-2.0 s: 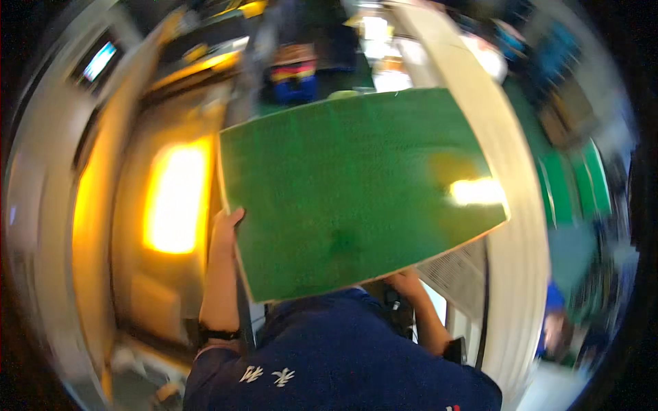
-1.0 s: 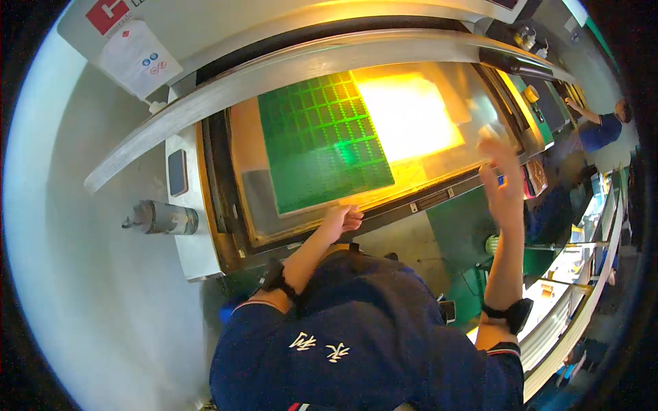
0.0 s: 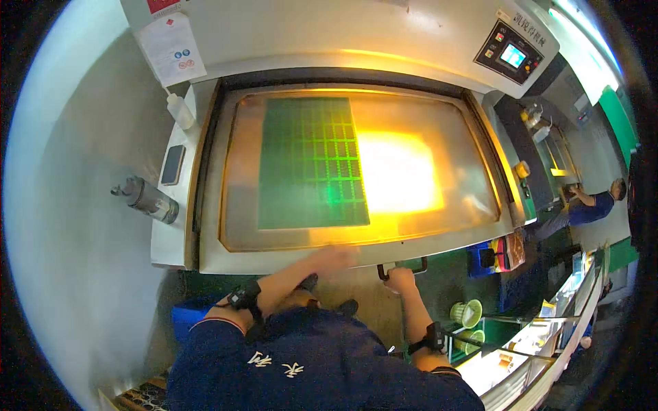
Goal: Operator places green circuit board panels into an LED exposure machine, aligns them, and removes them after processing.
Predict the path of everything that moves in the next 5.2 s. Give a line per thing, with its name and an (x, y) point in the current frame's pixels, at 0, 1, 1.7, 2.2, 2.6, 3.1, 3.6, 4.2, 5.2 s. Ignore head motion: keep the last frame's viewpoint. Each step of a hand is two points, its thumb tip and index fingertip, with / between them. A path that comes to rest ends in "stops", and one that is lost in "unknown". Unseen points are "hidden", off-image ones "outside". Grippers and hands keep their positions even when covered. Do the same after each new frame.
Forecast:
yellow squeegee with blue edge: hidden hidden (415, 300) (447, 258) (320, 249) (300, 132) (286, 115) (327, 249) (332, 109)
left hand: (350, 261)/(354, 250) (300, 216)/(297, 198) (305, 213)/(300, 197) (329, 218)/(316, 196) (275, 264)/(284, 241) (264, 136)/(276, 123) (255, 121)/(264, 109) (281, 264)/(296, 243) (300, 114)/(311, 102)
right hand: (387, 282)/(393, 277) (390, 247)/(389, 241) (422, 317)/(420, 311) (470, 299)/(469, 292) (364, 251)/(350, 237) (339, 134)/(324, 121) (324, 117)/(309, 105) (377, 257)/(359, 238) (366, 116)/(352, 105)

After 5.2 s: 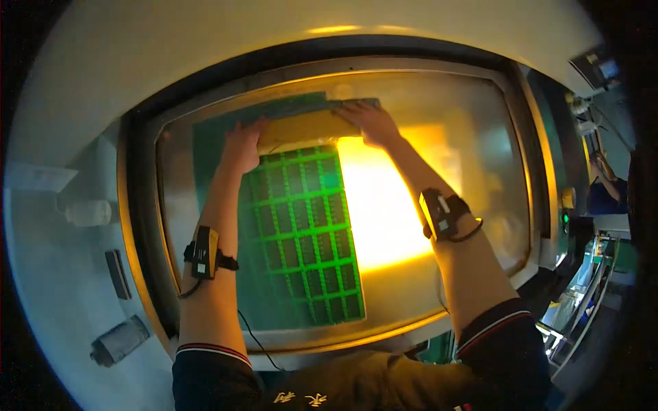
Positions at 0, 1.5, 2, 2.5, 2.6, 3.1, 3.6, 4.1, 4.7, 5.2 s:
yellow squeegee with blue edge: (305, 125) (396, 304) (260, 217) (314, 96) (304, 118) (324, 277) (353, 285) (346, 283) hidden hidden
translucent framed lid with black handle: hidden hidden hidden hidden hidden hidden (354, 88) (354, 88) (343, 187) (334, 181)
left hand: (253, 145)/(267, 118) (343, 336)/(351, 311) (217, 237)/(228, 209) (262, 116)/(275, 91) (259, 139)/(271, 113) (280, 299)/(292, 274) (310, 306)/(320, 288) (333, 304)/(324, 284) (384, 333)/(384, 330) (382, 347)/(380, 347)
right hand: (366, 126)/(341, 109) (474, 273)/(467, 248) (319, 219)/(296, 202) (366, 96)/(346, 81) (364, 116)/(344, 101) (382, 283)/(361, 266) (437, 337)/(436, 326) (426, 380)/(420, 379) (447, 339)/(444, 343) (448, 340)/(444, 344)

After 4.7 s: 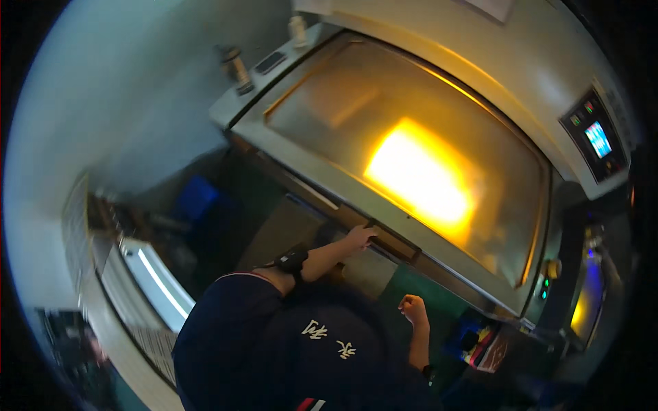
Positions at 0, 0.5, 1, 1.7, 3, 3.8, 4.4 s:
translucent framed lid with black handle: (406, 159) (403, 162) (408, 175) stops
left hand: (375, 234)/(375, 235) (368, 237)/(364, 242) (340, 229)/(339, 239) (332, 138)/(333, 142) (346, 147)/(346, 148) (334, 142)/(335, 145) (334, 140)/(335, 144)
right hand: (406, 305)/(401, 308) (401, 317)/(396, 318) (385, 322)/(380, 323) (392, 268)/(388, 267) (407, 276)/(410, 279) (397, 272)/(397, 274) (398, 272)/(399, 273)

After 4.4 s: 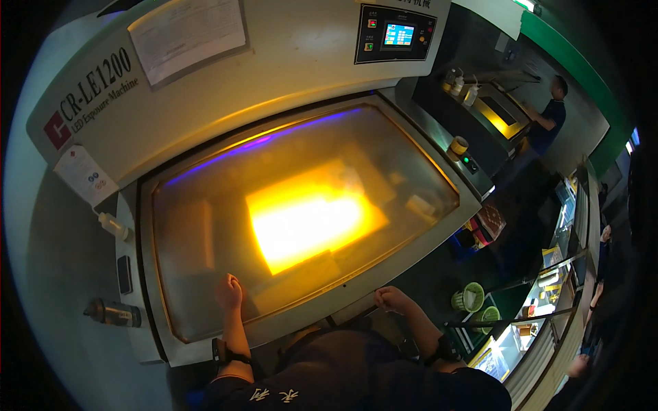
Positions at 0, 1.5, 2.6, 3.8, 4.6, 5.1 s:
left hand: (230, 282)/(234, 283) (239, 274)/(241, 274) (241, 272)/(242, 273) (240, 276)/(242, 276) (235, 284)/(237, 282) (234, 282)/(238, 282)
right hand: (381, 302)/(383, 303) (390, 289)/(394, 289) (341, 251)/(341, 255) (338, 266)/(341, 271) (343, 255)/(342, 260) (346, 253)/(345, 258)

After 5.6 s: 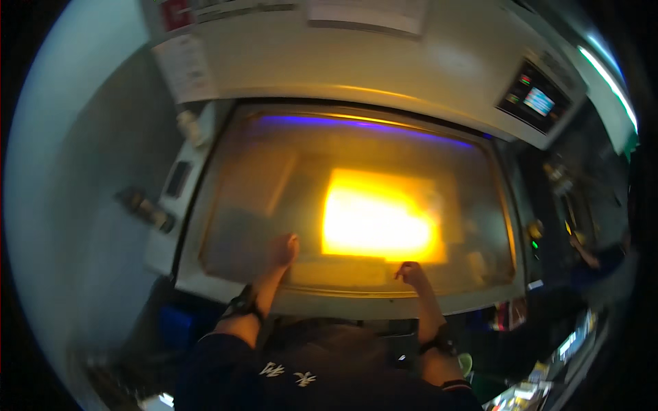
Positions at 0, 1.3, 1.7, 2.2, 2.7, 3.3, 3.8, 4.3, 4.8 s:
green circuit board panel: hidden hidden hidden hidden outside outside outside (332, 242) (311, 199)
translucent framed lid with black handle: (360, 206) (368, 216) (495, 215) (545, 267) stops
left hand: (295, 239)/(296, 237) (356, 319)/(363, 319) (396, 322)/(425, 261) (395, 226)/(404, 229) (376, 347)/(378, 350) outside (359, 390)/(369, 388) (265, 261)/(269, 257) (302, 271)/(297, 245)
right hand: (399, 272)/(396, 275) (449, 323)/(452, 326) (420, 337)/(418, 338) (374, 381)/(369, 380) outside outside outside (383, 309)/(383, 305) (498, 217)/(553, 209)

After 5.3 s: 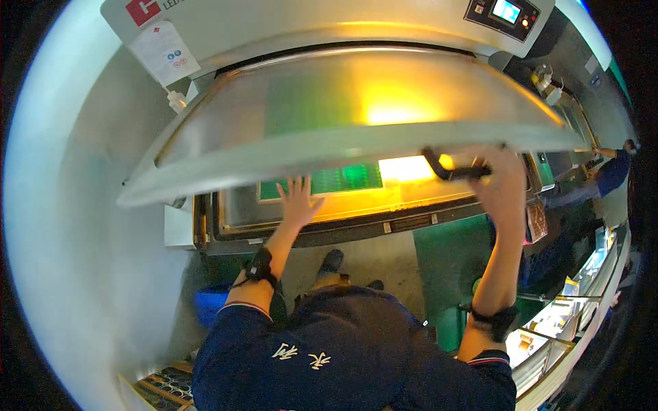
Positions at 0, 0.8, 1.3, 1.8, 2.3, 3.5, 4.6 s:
yellow squeegee with blue edge: hidden hidden hidden hidden (442, 276) (314, 195) (297, 110)
translucent framed lid with black handle: (350, 108) (375, 138) (363, 138) stops
left hand: (323, 197)/(308, 174) (342, 184)/(330, 163) (337, 185)/(329, 164) (333, 185)/(323, 163) unknown
right hand: (471, 178)/(477, 160) (406, 253)/(411, 244) (404, 233)/(404, 232) (390, 230)/(393, 230) (449, 310)/(447, 306) (362, 196)/(347, 178) (338, 110)/(320, 96)

